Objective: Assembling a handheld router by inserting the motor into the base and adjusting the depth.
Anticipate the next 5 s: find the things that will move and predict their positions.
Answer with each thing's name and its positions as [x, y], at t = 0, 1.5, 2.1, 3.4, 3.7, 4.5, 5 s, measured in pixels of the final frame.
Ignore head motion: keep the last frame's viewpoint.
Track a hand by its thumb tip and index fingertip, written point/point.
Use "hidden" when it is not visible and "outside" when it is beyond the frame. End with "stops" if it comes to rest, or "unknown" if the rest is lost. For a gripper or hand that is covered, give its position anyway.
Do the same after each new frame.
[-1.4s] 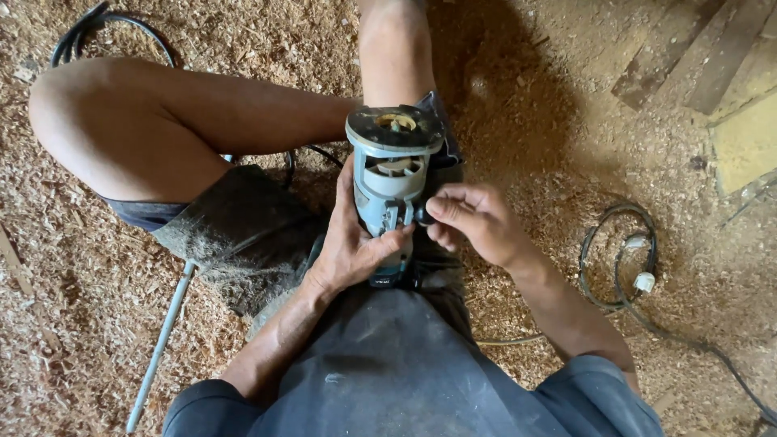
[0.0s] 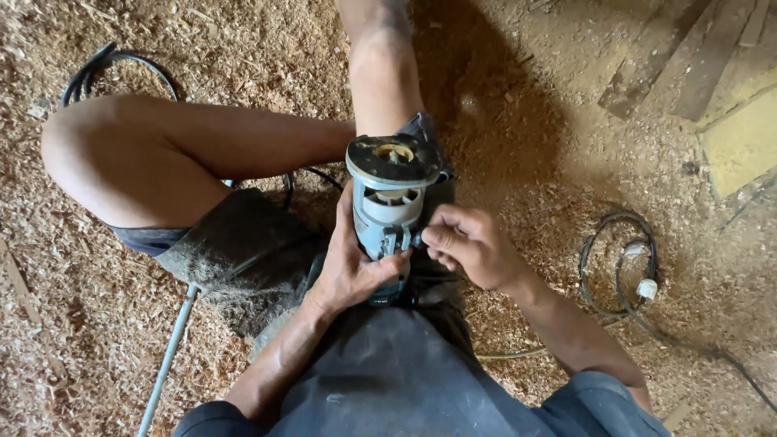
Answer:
grey and teal handheld router: [390, 218] [381, 204] [395, 192] [423, 209] [423, 210] [425, 213] [411, 209]
left hand: [421, 261]/[366, 175] [410, 245]/[361, 165] [430, 229]/[364, 162] [420, 270]/[405, 215] [420, 271]/[405, 216] [419, 274]/[401, 217] [414, 270]/[388, 207]
right hand: [426, 231]/[434, 248] [417, 207]/[416, 235] [417, 272]/[408, 179] [410, 267]/[406, 209] [408, 266]/[405, 217] [407, 269]/[410, 216] [397, 258]/[397, 212]

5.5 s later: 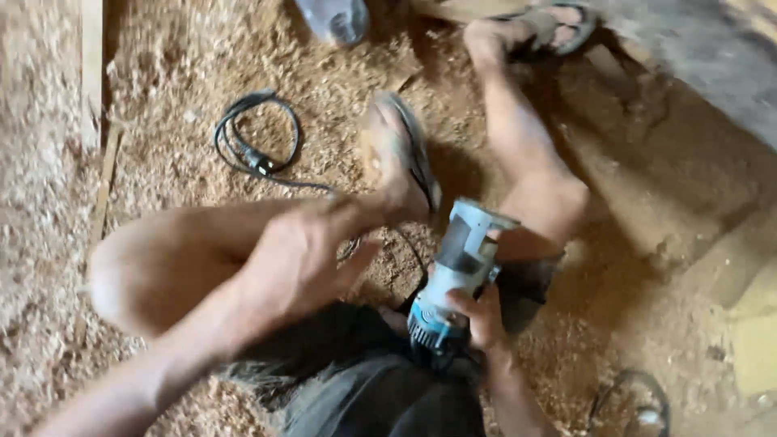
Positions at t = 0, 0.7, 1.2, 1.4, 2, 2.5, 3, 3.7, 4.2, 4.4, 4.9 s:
grey and teal handheld router: [456, 274] [340, 179] [355, 179] [341, 173] [353, 185] [374, 202] [378, 208] [373, 199] [370, 201] stops
left hand: [368, 245]/[388, 201] [344, 190]/[343, 160] [336, 162]/[347, 158] [334, 153]/[350, 150] [348, 165]/[364, 159] [373, 196]/[387, 178] [372, 187]/[390, 180] [365, 176]/[372, 172] [367, 185]/[366, 177] [361, 196]/[367, 188] [367, 206]/[367, 192]
right hand: [450, 301]/[448, 265] [336, 212]/[352, 161] [338, 218]/[369, 173] [333, 220]/[355, 166] [351, 226]/[376, 163] [400, 213]/[407, 200] [414, 210]/[421, 207] [367, 265]/[394, 219] [367, 269]/[389, 221] [364, 266]/[384, 221] [355, 264]/[377, 223]

